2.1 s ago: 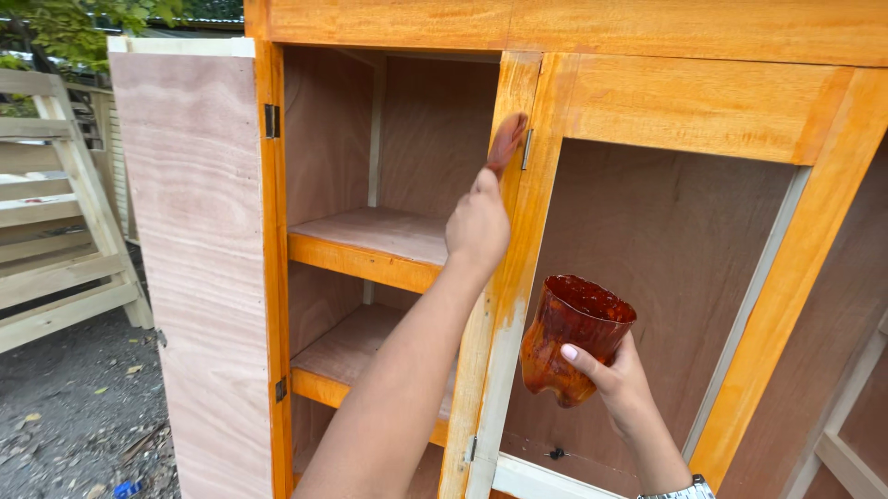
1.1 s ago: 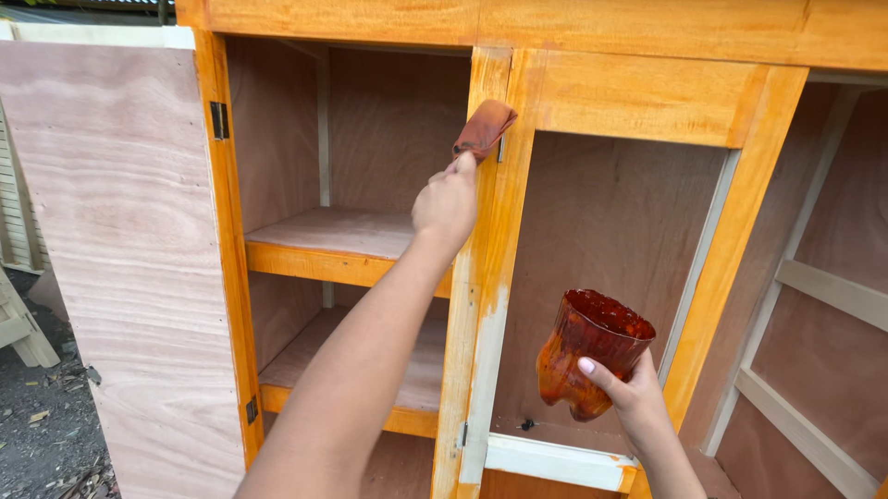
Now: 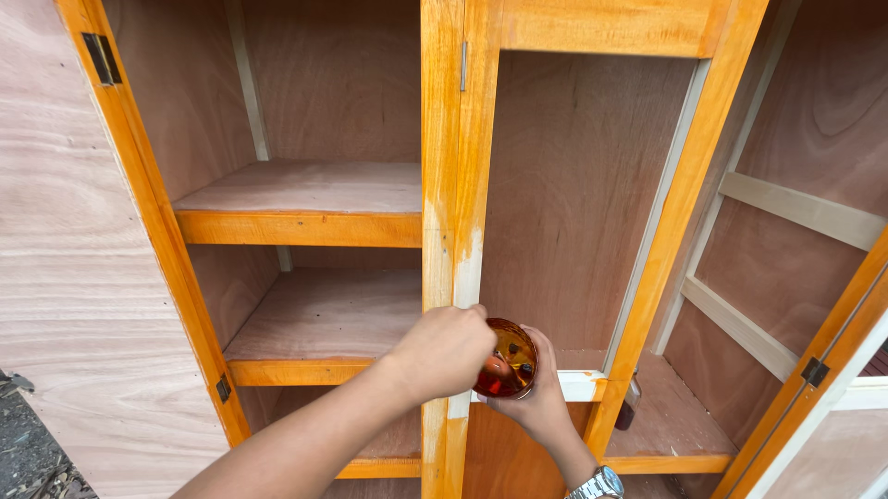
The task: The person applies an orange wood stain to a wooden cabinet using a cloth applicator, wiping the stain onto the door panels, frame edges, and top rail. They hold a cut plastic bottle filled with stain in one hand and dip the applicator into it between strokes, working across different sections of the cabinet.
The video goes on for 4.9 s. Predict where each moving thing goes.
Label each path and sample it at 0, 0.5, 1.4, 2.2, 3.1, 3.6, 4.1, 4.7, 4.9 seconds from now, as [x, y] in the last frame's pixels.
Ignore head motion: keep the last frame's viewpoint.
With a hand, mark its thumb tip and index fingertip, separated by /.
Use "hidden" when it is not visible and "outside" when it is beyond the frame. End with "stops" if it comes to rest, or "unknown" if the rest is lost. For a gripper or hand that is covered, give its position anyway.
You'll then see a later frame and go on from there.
cloth-wrapped brush applicator: [494, 366] [497, 389] [447, 99] outside [465, 257] [457, 353] [456, 394] [455, 490] [454, 480]
cut plastic bottle of stain: [506, 360] [513, 375] [507, 341] [523, 330] [540, 399] [542, 430] outside outside outside
left hand: [479, 365]/[468, 354] [488, 403]/[498, 389] [444, 88]/[433, 81] [496, 12]/[496, 6] [472, 298]/[475, 297] [465, 396]/[467, 392] [469, 443]/[467, 443] outside outside
right hand: [480, 396]/[521, 327] [488, 412]/[523, 352] [492, 352]/[520, 313] [510, 339]/[538, 307] [525, 407]/[561, 375] [525, 450]/[557, 404] outside/[546, 468] outside/[547, 491] outside/[544, 495]

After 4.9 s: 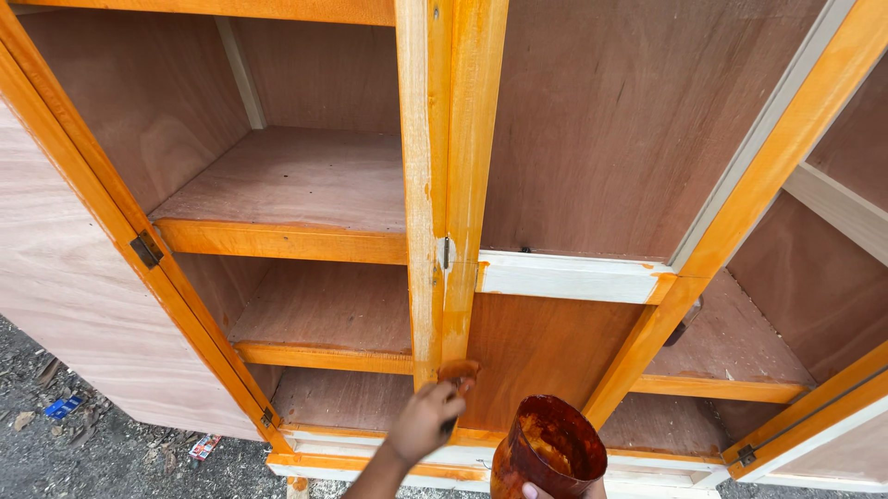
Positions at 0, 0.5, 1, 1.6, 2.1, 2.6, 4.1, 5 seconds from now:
cloth-wrapped brush applicator: [455, 384] [437, 247] [462, 285] [463, 360] [454, 321] [434, 294] [387, 302] [403, 309]
cut plastic bottle of stain: [549, 455] [546, 422] [583, 420] [597, 370] [577, 327] [578, 322] [601, 317] [572, 332]
left hand: [450, 416]/[458, 411] [434, 269]/[426, 270] [483, 324]/[477, 335] [419, 395]/[451, 378] [466, 388]/[458, 365] [459, 324]/[461, 342] [396, 334]/[402, 345] [408, 338]/[405, 349]
right hand: [527, 470]/[557, 409] [525, 450]/[556, 386] [533, 435]/[557, 379] [577, 395]/[607, 345] [565, 353]/[582, 304] [572, 348]/[582, 296] [596, 344]/[598, 293] [567, 360]/[574, 306]

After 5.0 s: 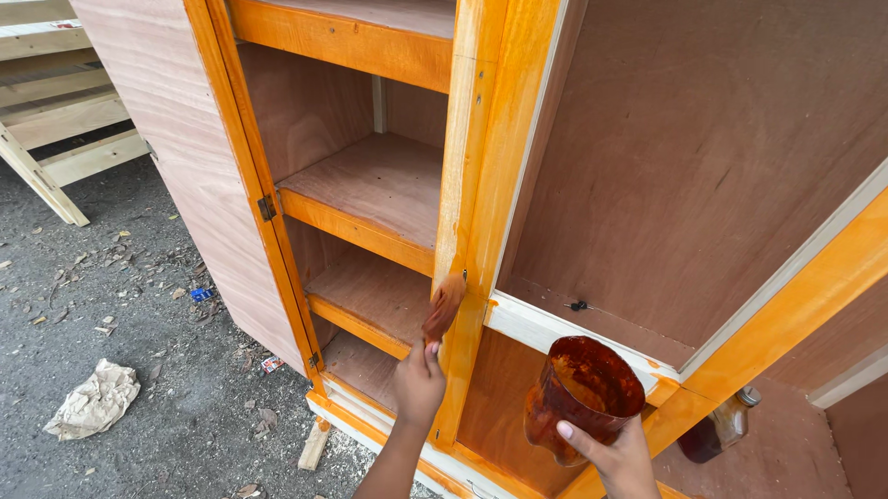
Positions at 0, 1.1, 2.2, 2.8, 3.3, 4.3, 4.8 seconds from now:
cloth-wrapped brush applicator: [440, 316] [450, 354] outside [472, 232] [471, 292] outside [477, 246]
cut plastic bottle of stain: [583, 401] [577, 396] [626, 346] [606, 332] [596, 382] [628, 337] [583, 363]
left hand: [434, 343]/[430, 351] [450, 387]/[441, 385] [477, 16]/outside [459, 278]/[457, 252] [458, 327]/[451, 317] outside [463, 285]/[462, 264]
right hand: [563, 423]/[598, 377] [558, 422]/[591, 376] [607, 369]/[635, 316] [586, 357]/[613, 304] [579, 407]/[610, 357] [608, 364]/[640, 307] [563, 391]/[592, 338]

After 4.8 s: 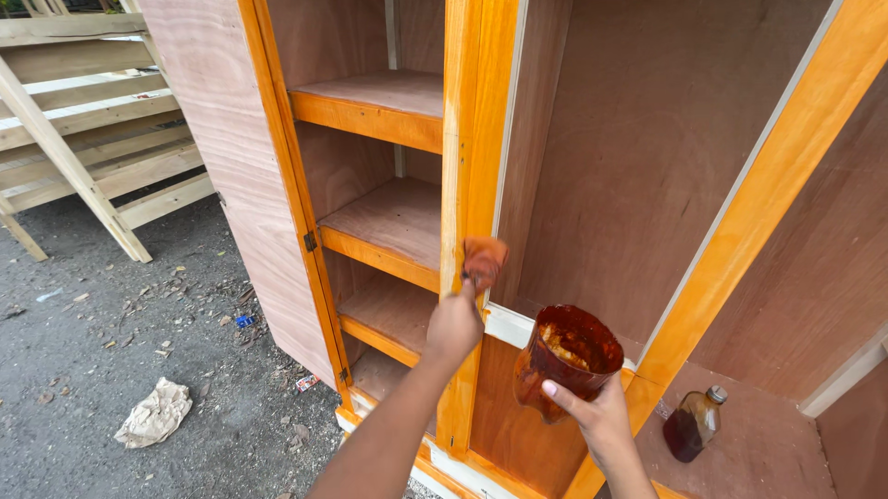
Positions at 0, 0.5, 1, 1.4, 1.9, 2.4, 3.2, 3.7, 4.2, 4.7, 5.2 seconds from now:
cloth-wrapped brush applicator: [480, 269] [482, 319] [487, 345] [476, 374] [464, 421] [438, 488] [454, 429] [434, 353] [464, 434] [470, 348] [407, 417]
cut plastic bottle of stain: [566, 363] [570, 425] [548, 438] [533, 469] outside outside outside outside outside [519, 493] outside
left hand: [468, 302]/[468, 285] [465, 355]/[464, 337] [474, 382]/[472, 360] [465, 409]/[462, 387] [456, 455]/[454, 433] outside/[437, 495] [449, 432]/[447, 435] [418, 387]/[421, 382] [457, 443]/[461, 437] [458, 352]/[458, 348] [407, 451]/[398, 457]
right hand: [548, 386]/[576, 343] [549, 441]/[586, 407] [523, 454]/[563, 426] [508, 484]/[551, 457] outside/[521, 493] outside outside outside outside outside/[532, 481] outside

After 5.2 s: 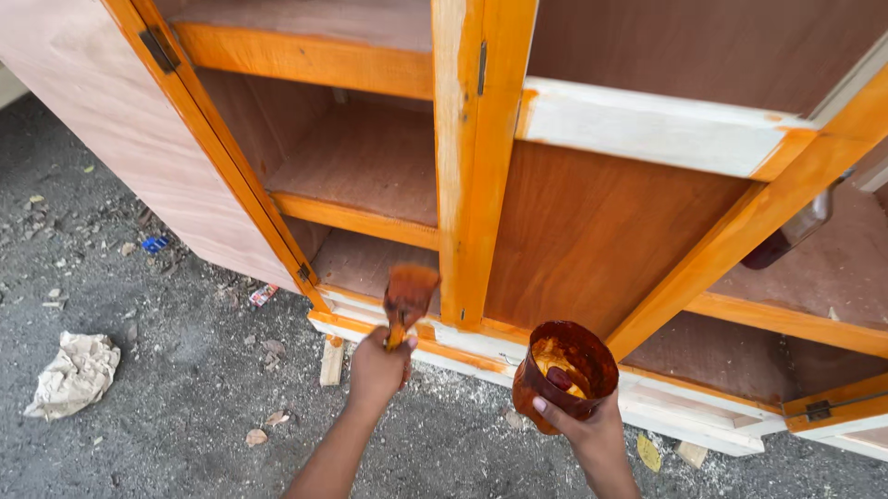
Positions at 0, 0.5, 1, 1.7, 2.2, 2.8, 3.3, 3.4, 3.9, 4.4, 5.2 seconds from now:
cloth-wrapped brush applicator: [405, 304] [432, 366] [446, 338] [453, 253] [451, 99] outside outside outside outside outside outside
cut plastic bottle of stain: [563, 376] [518, 392] [512, 400] [540, 332] [569, 286] [614, 107] [629, 75] [634, 59] [625, 50] [672, 73] outside
left hand: [416, 341]/[406, 350] [427, 378]/[428, 390] [448, 346]/[446, 360] [450, 266]/[452, 280] [441, 128]/[434, 150] outside outside outside [443, 51]/outside [470, 17]/outside outside
right hand: [539, 401]/[579, 361] [491, 412]/[533, 380] [483, 419]/[526, 391] [514, 361]/[557, 317] [541, 316]/[591, 268] [582, 139]/[648, 71] [593, 96]/[669, 34] [601, 87]/[673, 21] [588, 83]/[666, 11] [631, 88]/[716, 35] outside

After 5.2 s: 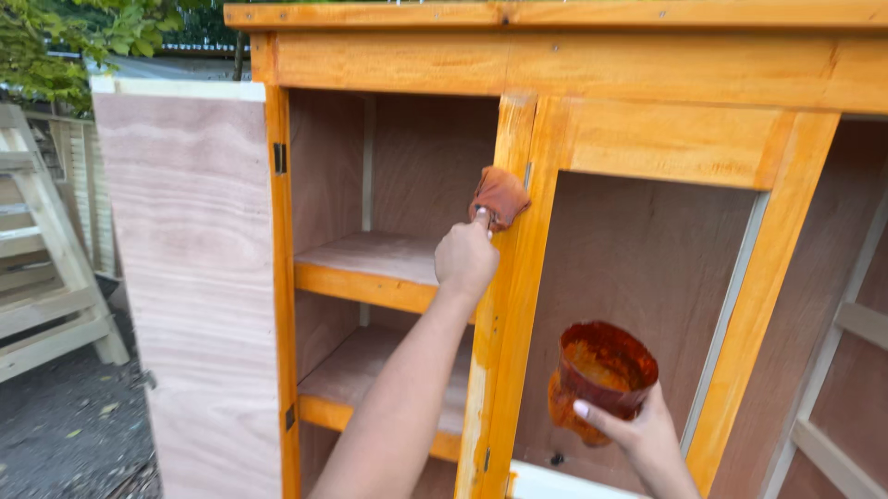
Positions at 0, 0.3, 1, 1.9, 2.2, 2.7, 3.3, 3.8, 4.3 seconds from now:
cloth-wrapped brush applicator: [497, 204] [497, 136] [476, 323] [522, 447] outside outside [468, 449] [477, 320] [500, 189]
cut plastic bottle of stain: [599, 381] [591, 386] [572, 435] outside outside outside outside outside [574, 491]
left hand: [484, 230]/[482, 220] [484, 168]/[483, 149] [471, 372]/[463, 333] [457, 456]/[473, 439] outside outside [460, 462]/[461, 447] [473, 324]/[468, 318] [498, 214]/[494, 210]
right hand: [582, 405]/[619, 365] [572, 410]/[608, 363] [554, 456]/[587, 414] outside/[576, 475] outside/[566, 498] outside outside outside outside/[599, 475]

